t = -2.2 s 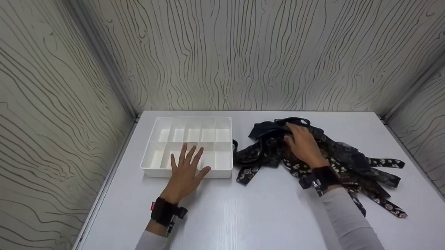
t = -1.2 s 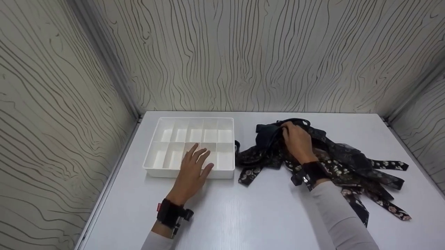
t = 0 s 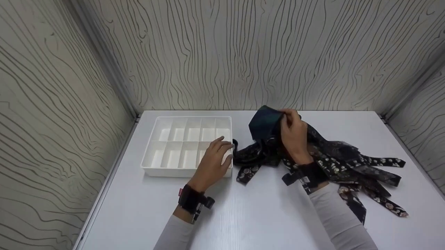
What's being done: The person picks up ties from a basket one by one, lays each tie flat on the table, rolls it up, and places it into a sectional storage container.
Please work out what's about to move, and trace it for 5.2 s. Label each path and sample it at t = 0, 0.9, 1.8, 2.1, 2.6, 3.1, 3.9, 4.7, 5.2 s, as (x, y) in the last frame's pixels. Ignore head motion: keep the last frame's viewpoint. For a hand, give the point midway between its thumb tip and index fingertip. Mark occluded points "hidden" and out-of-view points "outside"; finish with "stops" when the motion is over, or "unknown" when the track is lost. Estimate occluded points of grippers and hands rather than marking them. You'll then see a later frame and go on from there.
green and navy striped tie: (268, 126) (255, 127) (266, 128) (270, 130) (276, 133) (278, 142) (284, 155) (283, 177) (283, 177)
left hand: (238, 157) (254, 144) (260, 154) (263, 162) (260, 171) (252, 181) (227, 192) (213, 196) (206, 193)
right hand: (287, 119) (272, 121) (281, 119) (291, 117) (304, 117) (324, 117) unknown

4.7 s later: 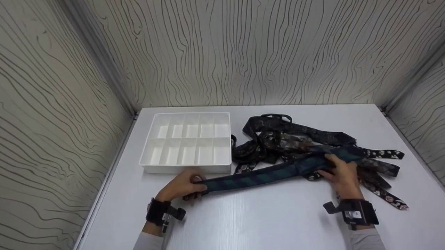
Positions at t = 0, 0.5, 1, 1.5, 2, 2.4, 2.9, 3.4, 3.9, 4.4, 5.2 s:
green and navy striped tie: (282, 172) (282, 171) (284, 170) (287, 173) (289, 177) (282, 178) (284, 177) (285, 177) (288, 177) (290, 178) (295, 179)
left hand: (213, 192) (206, 189) (197, 190) (197, 188) (187, 185) (180, 188) (187, 183) (192, 184) (194, 183) (206, 186) (218, 186)
right hand: (344, 162) (347, 163) (360, 166) (376, 168) (381, 171) (296, 173) (249, 192) (249, 192) (251, 185) stops

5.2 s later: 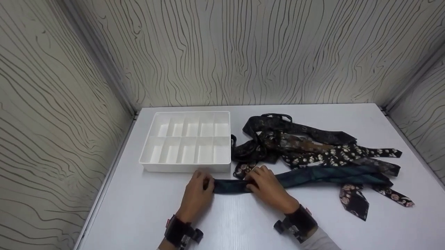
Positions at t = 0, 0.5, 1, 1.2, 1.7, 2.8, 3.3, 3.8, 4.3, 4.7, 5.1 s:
green and navy striped tie: (296, 178) (296, 181) (295, 182) (294, 181) (294, 182) (294, 182) (293, 184) (293, 187) (291, 189) (288, 191) (287, 192)
left hand: (218, 186) (221, 188) (227, 189) (228, 193) (221, 192) (227, 192) (231, 197) (234, 199) (236, 200) (238, 201) (240, 202)
right hand: (252, 188) (250, 190) (234, 193) (235, 191) (234, 191) (231, 193) (234, 195) (236, 198) (238, 198) stops

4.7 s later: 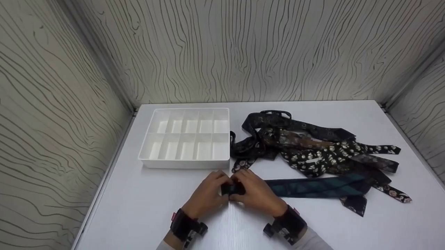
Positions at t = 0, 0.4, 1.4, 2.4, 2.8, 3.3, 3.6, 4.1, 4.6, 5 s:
green and navy striped tie: (286, 187) (285, 189) (284, 191) (285, 192) (284, 192) (284, 191) (241, 193) stops
left hand: (237, 197) (239, 198) (242, 200) stops
right hand: (238, 194) (239, 196) (243, 198) (246, 198) (246, 196) (246, 196) (246, 197) stops

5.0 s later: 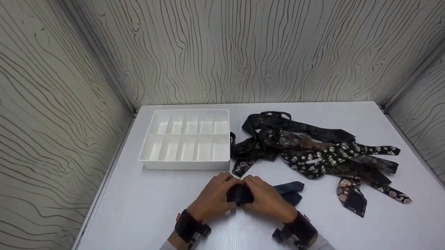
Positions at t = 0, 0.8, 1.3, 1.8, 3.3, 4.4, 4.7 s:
green and navy striped tie: (239, 194) (240, 195) (242, 194) (242, 196) (244, 193) (236, 184) (233, 179)
left hand: (246, 200) (246, 200) (248, 200) (248, 201) (247, 191) (244, 189) (241, 185)
right hand: (247, 201) (246, 200) (247, 201) (248, 202) (251, 199) (245, 190) (251, 181)

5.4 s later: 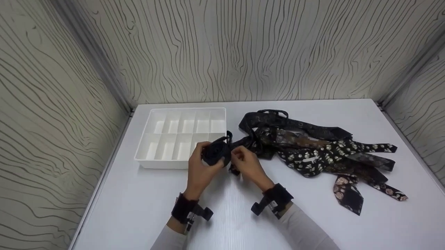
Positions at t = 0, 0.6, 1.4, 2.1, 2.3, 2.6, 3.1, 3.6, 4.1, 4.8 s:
green and navy striped tie: (216, 152) (213, 141) (215, 142) stops
black tie with faint pattern: (252, 119) (252, 119) (252, 119) (252, 119) (252, 119) (252, 119) (251, 122) (253, 129) (254, 138) (257, 143)
left hand: (224, 158) (220, 146) (222, 148) (224, 151) (222, 151) (222, 154) (223, 155) (230, 161) (238, 174) (226, 178)
right hand: (237, 160) (230, 161) (230, 162) (230, 162) (229, 162) (229, 161) (245, 158) (246, 162) (247, 172) (256, 167)

